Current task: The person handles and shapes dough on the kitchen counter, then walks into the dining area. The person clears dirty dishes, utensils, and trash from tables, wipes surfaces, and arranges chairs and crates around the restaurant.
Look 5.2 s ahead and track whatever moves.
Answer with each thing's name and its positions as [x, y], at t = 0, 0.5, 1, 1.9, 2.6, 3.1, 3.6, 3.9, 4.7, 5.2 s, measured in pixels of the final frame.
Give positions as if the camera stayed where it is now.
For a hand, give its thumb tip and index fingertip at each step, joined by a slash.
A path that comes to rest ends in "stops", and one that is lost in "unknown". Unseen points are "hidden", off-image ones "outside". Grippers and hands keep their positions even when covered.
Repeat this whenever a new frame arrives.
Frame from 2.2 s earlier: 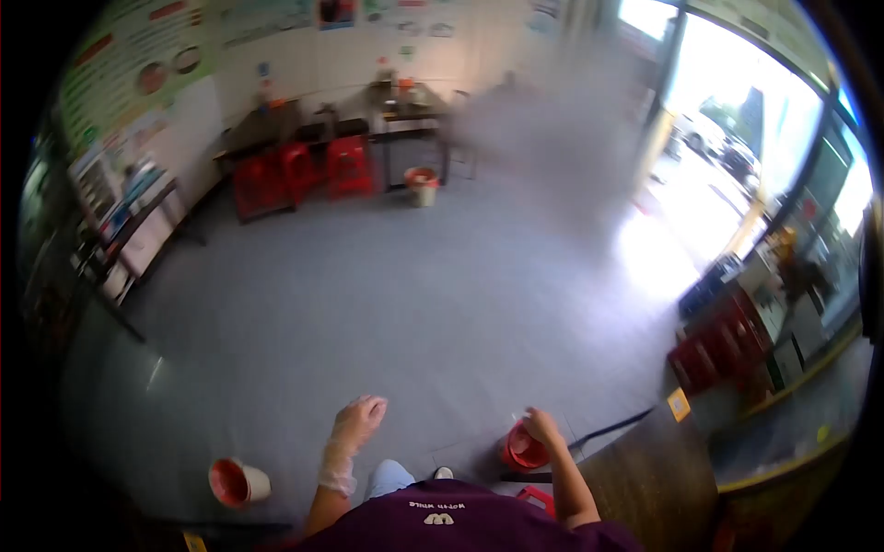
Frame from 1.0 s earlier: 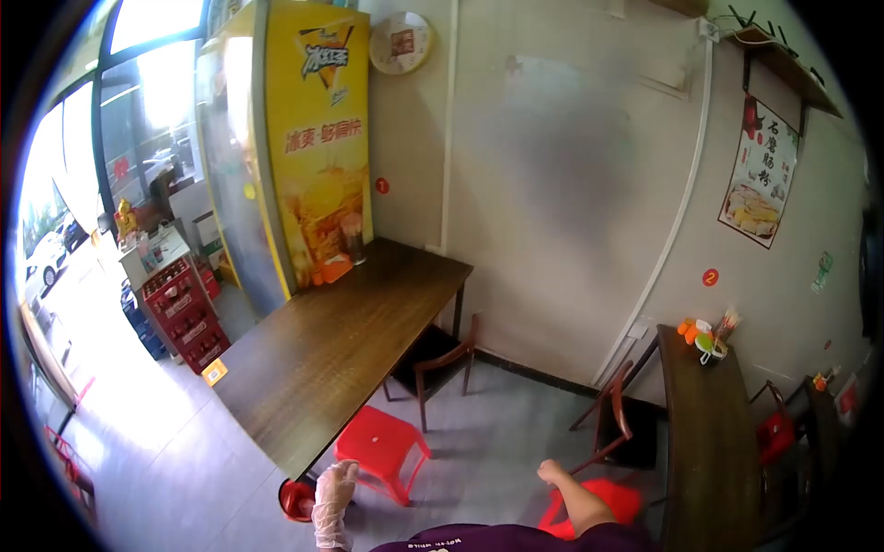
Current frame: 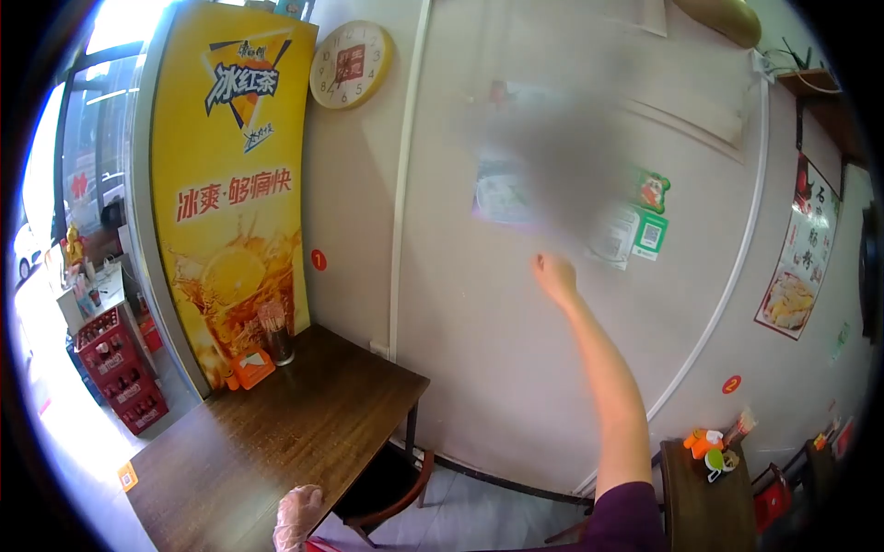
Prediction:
left hand: [319, 494]/[318, 494] [326, 467]/[322, 471] [338, 427]/[334, 435] [321, 448]/[314, 452] [323, 452]/[316, 457] [329, 452]/[321, 456] [335, 455]/[328, 461] [330, 463]/[325, 468] [320, 514]/[316, 518] outside
right hand: [534, 258]/[539, 262] [499, 109]/[511, 108] [495, 100]/[498, 99] [513, 103]/[516, 100] [518, 103]/[519, 101] [513, 104]/[514, 103] [513, 105]/[515, 103] [514, 104]/[516, 102] [422, 125]/[421, 112] [287, 444]/[272, 441]

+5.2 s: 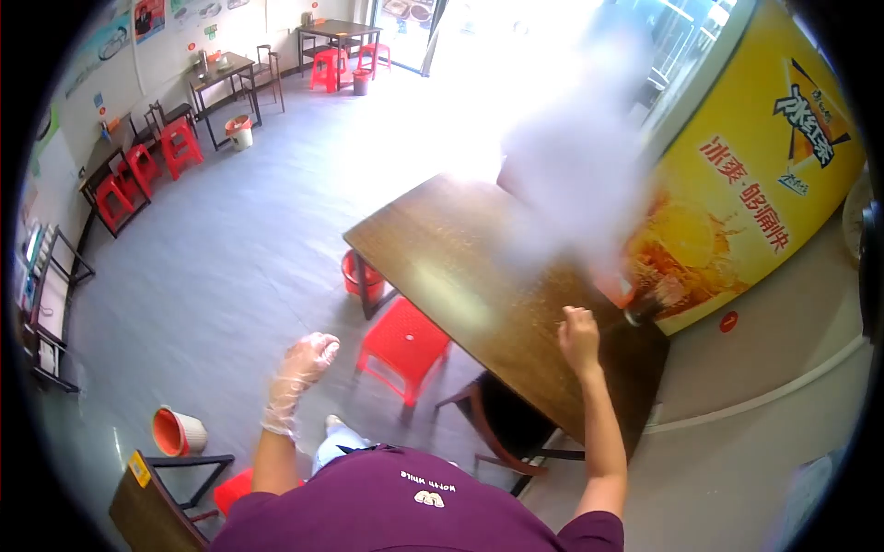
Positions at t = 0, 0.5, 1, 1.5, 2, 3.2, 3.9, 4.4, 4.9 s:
left hand: [335, 347]/[333, 345] [172, 338]/[176, 340] [180, 244]/[182, 248] [170, 204]/[170, 209] [178, 117]/[179, 121] [187, 78]/[188, 80] [190, 70]/[190, 73] [197, 62]/[197, 66] [176, 85]/[176, 89]
right hand: [567, 326]/[568, 310] [330, 314]/[331, 307] [354, 309]/[357, 313] [264, 210]/[268, 214] [279, 186]/[279, 190] [239, 123]/[238, 126] [226, 79]/[226, 81] [230, 88]/[229, 90] [229, 93]/[229, 96]

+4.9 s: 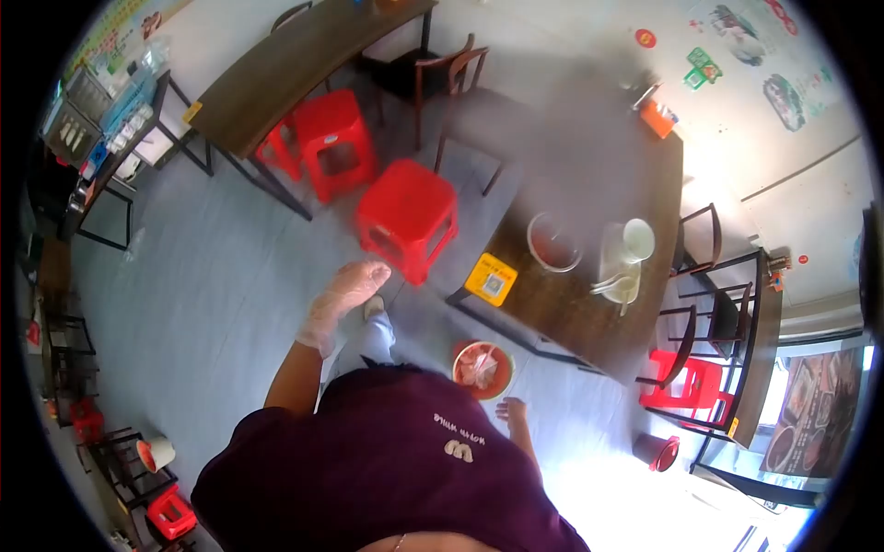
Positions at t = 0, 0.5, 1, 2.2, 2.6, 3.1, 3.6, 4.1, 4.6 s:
left hand: [387, 273]/[383, 270] [251, 181]/[256, 184] [239, 182]/[244, 185] [382, 34]/[382, 39] outside outside stops
right hand: [505, 398]/[502, 398] [422, 327]/[415, 337] [408, 309]/[407, 319] [459, 186]/[454, 190] [514, 120]/[512, 124] outside outside outside outside

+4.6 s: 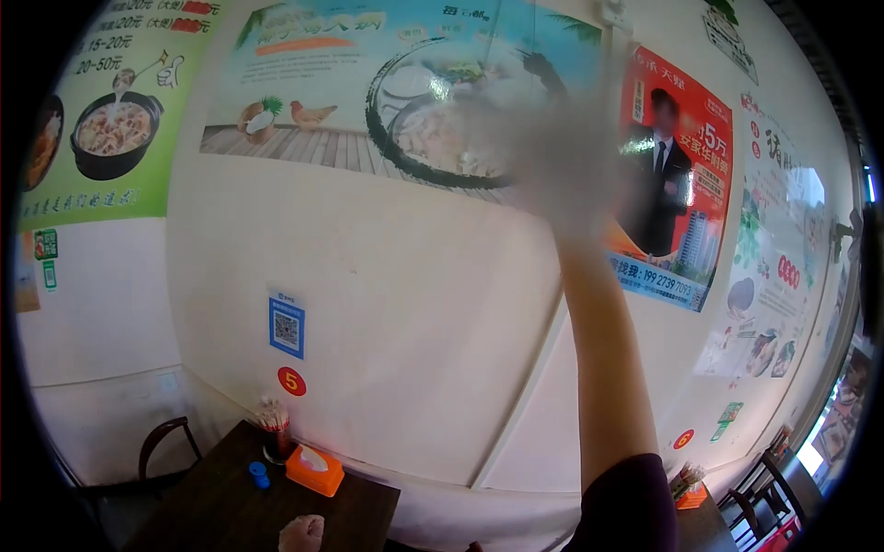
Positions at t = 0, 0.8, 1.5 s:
right hand: [525, 159]/[525, 162] [580, 507]/[582, 503] unknown

